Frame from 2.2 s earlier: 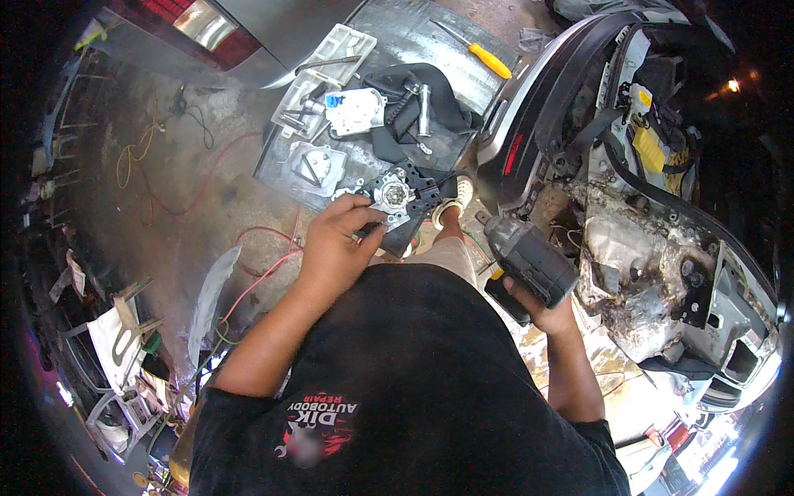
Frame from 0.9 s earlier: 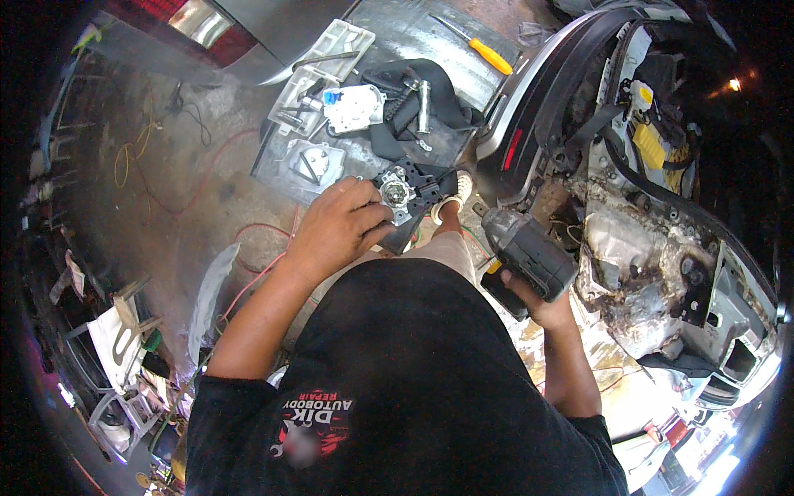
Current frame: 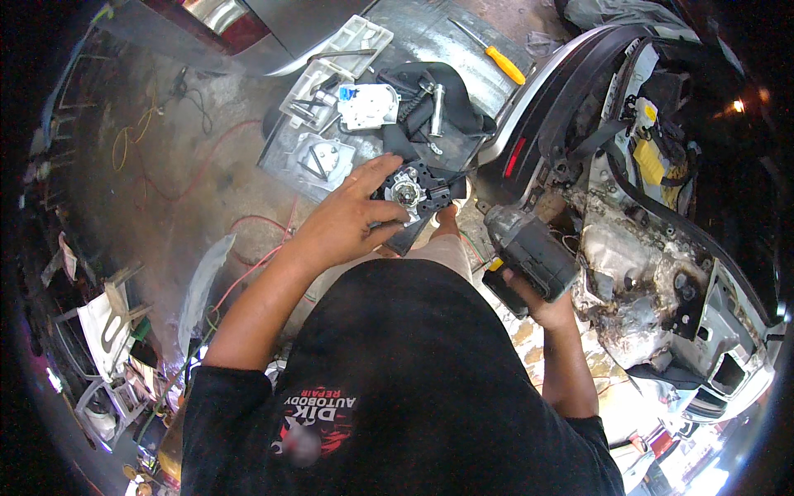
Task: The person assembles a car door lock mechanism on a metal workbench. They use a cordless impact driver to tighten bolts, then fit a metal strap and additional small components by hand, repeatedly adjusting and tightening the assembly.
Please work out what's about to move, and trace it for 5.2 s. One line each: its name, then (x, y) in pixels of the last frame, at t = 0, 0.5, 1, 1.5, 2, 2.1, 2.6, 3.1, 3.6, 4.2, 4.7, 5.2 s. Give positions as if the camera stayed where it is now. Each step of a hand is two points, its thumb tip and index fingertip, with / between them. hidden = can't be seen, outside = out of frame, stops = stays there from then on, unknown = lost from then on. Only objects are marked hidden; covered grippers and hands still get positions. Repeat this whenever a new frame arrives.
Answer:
cordless impact driver: (530, 254) (529, 253) (526, 256) (527, 259) (528, 260) (527, 262) (533, 262) (530, 257) (529, 264) (522, 264) (513, 271) (497, 308)
black and silver retractor mechanism: (412, 192) (412, 193) (414, 193) (413, 193) (428, 193) (430, 194) (410, 195) stops
left hand: (391, 230)/(402, 217) (394, 230)/(398, 215) (390, 225)/(395, 203) (400, 224)/(416, 165) (409, 216)/(422, 150) (407, 215)/(422, 151) (387, 222)/(392, 177) (390, 231)/(384, 218) (346, 219)/(341, 211) (347, 209)/(340, 196) (355, 232)/(347, 209) (416, 290)/(431, 257)
right hand: (499, 276)/(509, 251) (500, 275)/(508, 248) (497, 278)/(505, 250) (497, 280)/(505, 253) (498, 280)/(506, 257) (498, 281)/(507, 256) (504, 279)/(513, 256) (502, 281)/(510, 255) (502, 285)/(511, 259) (495, 289)/(503, 265) (483, 296)/(492, 269) (486, 317)/(486, 280)

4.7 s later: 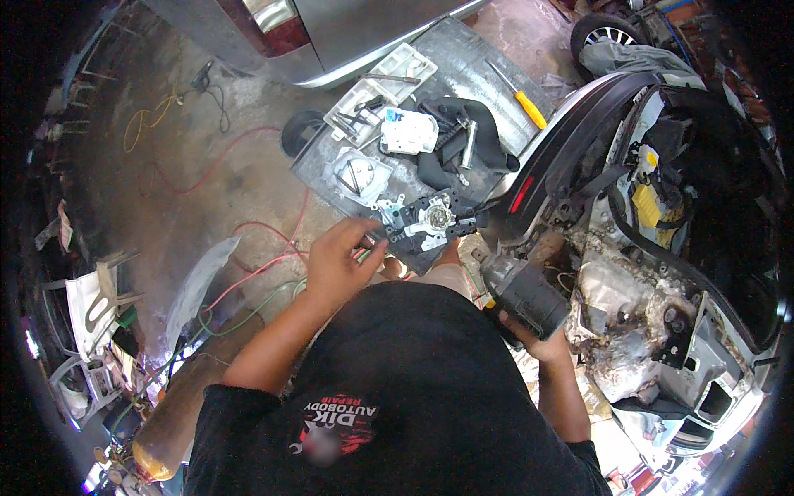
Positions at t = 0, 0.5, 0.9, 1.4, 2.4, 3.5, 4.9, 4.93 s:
cordless impact driver: (524, 296) (511, 326) (551, 206) (471, 76) (463, 84) stops
left hand: (383, 247)/(379, 225) (441, 305)/(459, 276) (434, 256)/(428, 198) (438, 254)/(430, 200) (347, 190)/(342, 178) (352, 183)/(337, 183) (353, 187)/(338, 190) (354, 187)/(339, 190)
right hand: (495, 317)/(505, 293) (501, 334)/(502, 301) (549, 239)/(556, 198) (482, 100)/(500, 84) (483, 106)/(496, 73) (493, 113)/(505, 82) stops

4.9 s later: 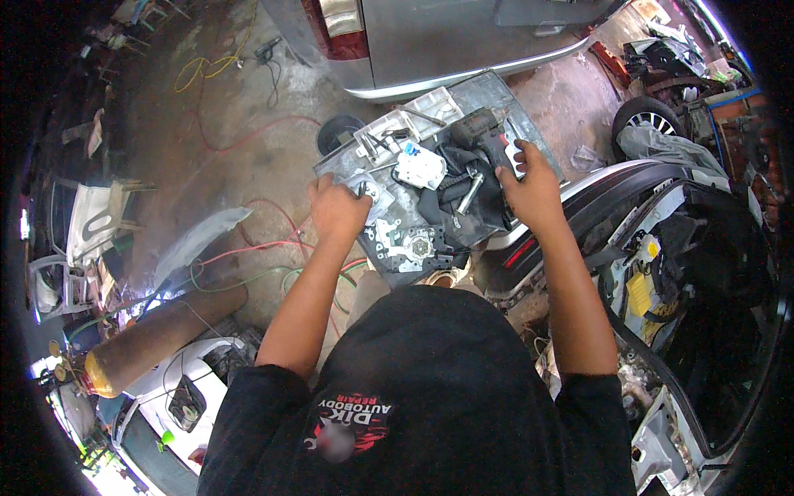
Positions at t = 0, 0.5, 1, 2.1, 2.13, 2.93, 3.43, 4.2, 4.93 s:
cordless impact driver: (485, 134) (483, 133) (483, 134) (481, 133) (480, 134) (523, 134) (558, 322) (547, 322) (505, 260)
small dark driver bit: hidden hidden hidden hidden hidden (372, 183) (429, 199) (456, 265) hidden
left hand: (363, 200)/(350, 198) (359, 207)/(352, 201) (348, 175)/(343, 170) (369, 209)/(359, 203) (369, 209)/(358, 203) (371, 193)/(372, 171) (416, 189)/(416, 169) (443, 257)/(442, 253) (436, 274)/(453, 234)
right hand: (502, 169)/(519, 143) (502, 170)/(520, 145) (503, 171)/(521, 143) (491, 169)/(507, 140) (490, 169)/(507, 140) (531, 179)/(545, 135) (526, 319)/(535, 261) (506, 320)/(522, 262) (501, 293)/(499, 249)

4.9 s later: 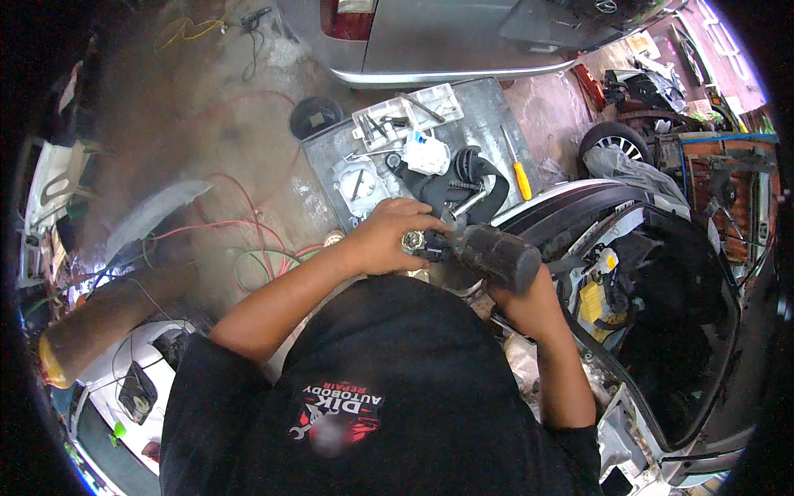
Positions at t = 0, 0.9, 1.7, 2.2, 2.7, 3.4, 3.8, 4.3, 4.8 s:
cordless impact driver: (495, 258) (489, 250) (490, 236) (489, 235) (494, 238) (485, 237) (507, 224) (518, 160) (485, 149)
left hand: (422, 266)/(444, 228) (429, 258)/(439, 226) (435, 260)/(439, 217) (434, 260)/(439, 217) (431, 255)/(433, 220) (419, 235)/(419, 222) (417, 234)/(418, 220) (414, 215)/(412, 206) (417, 193)/(414, 188)
right hand: (489, 289)/(490, 247) (487, 274)/(485, 231) (498, 259)/(481, 223) (490, 262)/(478, 228) (494, 265)/(480, 230) (486, 264)/(481, 240) (507, 260)/(500, 237) (519, 184)/(527, 151) (499, 165)/(504, 125)

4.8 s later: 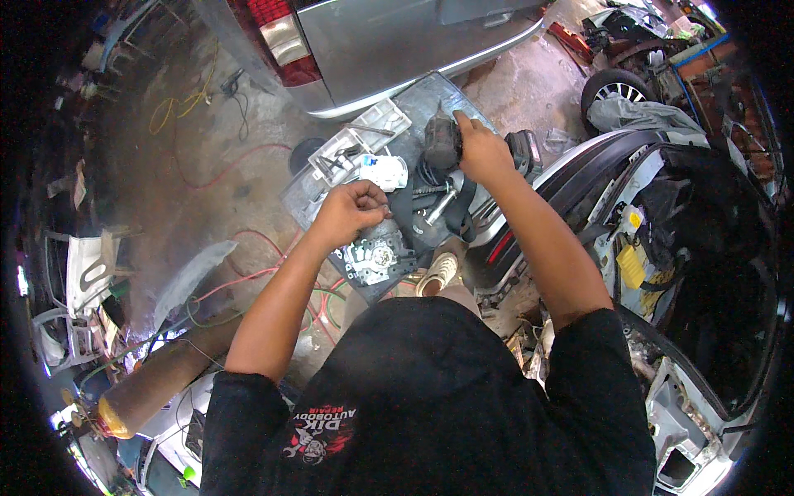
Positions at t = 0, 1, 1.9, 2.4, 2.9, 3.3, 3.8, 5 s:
cordless impact driver: (452, 145) (454, 149) (473, 149) stops
black and silver retractor mechanism: (383, 255) (383, 255) (392, 260) (367, 260) (323, 264) (342, 261) (277, 271) (325, 246)
black seat belt strap: (433, 195) (433, 195) (432, 214) (433, 207) (424, 208) (428, 208) (435, 208) (408, 210)
left hand: (383, 213)/(381, 208) (367, 220)/(367, 208) (390, 282)/(378, 228) (374, 298)/(343, 230) (337, 294)/(302, 232) (349, 290)/(320, 228) (292, 299)/(258, 245) (337, 275)/(293, 211)
right hand: (469, 157)/(459, 114) (466, 161)/(453, 119) (439, 268)/(442, 231) (436, 253)/(439, 228) (424, 241)/(425, 226) (420, 243)/(417, 232) (441, 222)/(448, 186) (422, 210)/(414, 194)

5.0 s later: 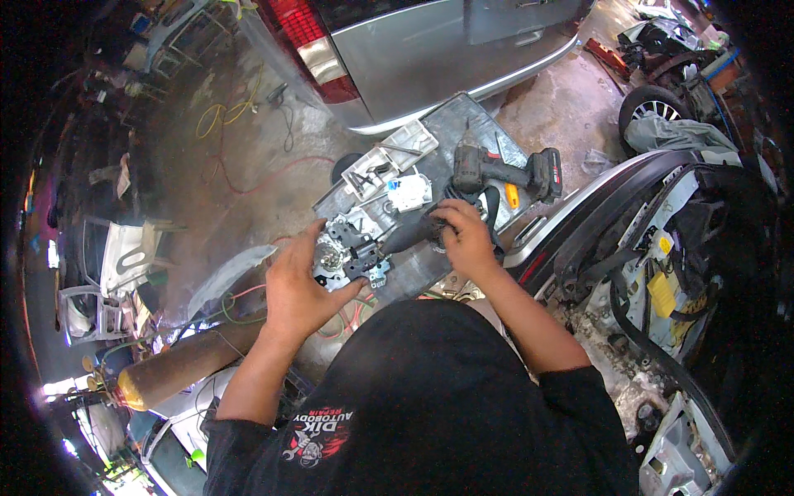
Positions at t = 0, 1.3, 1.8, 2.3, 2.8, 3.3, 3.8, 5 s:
cordless impact driver: (496, 171) (483, 168) (471, 141) (470, 147) (511, 162) stops
black and silver retractor mechanism: (342, 254) (356, 276) (346, 286) (329, 269) (330, 228) (298, 235) (277, 239) (359, 377)
black seat belt strap: (428, 227) (448, 211) (448, 211) (448, 211) (433, 210) (423, 212) (418, 197) (419, 470)
left hand: (355, 282)/(319, 221) (370, 301)/(335, 247) (365, 308)/(323, 256) (351, 294)/(303, 239) (356, 266)/(304, 193) (325, 272)/(263, 207) (299, 276)/(241, 216) (337, 417)/(371, 377)
right hand: (445, 228)/(438, 212) (500, 179)/(496, 156) (489, 156)/(487, 130) (483, 184)/(465, 145) (452, 222)/(445, 194) (465, 203)/(449, 179) (465, 160)/(449, 129) (415, 450)/(440, 438)

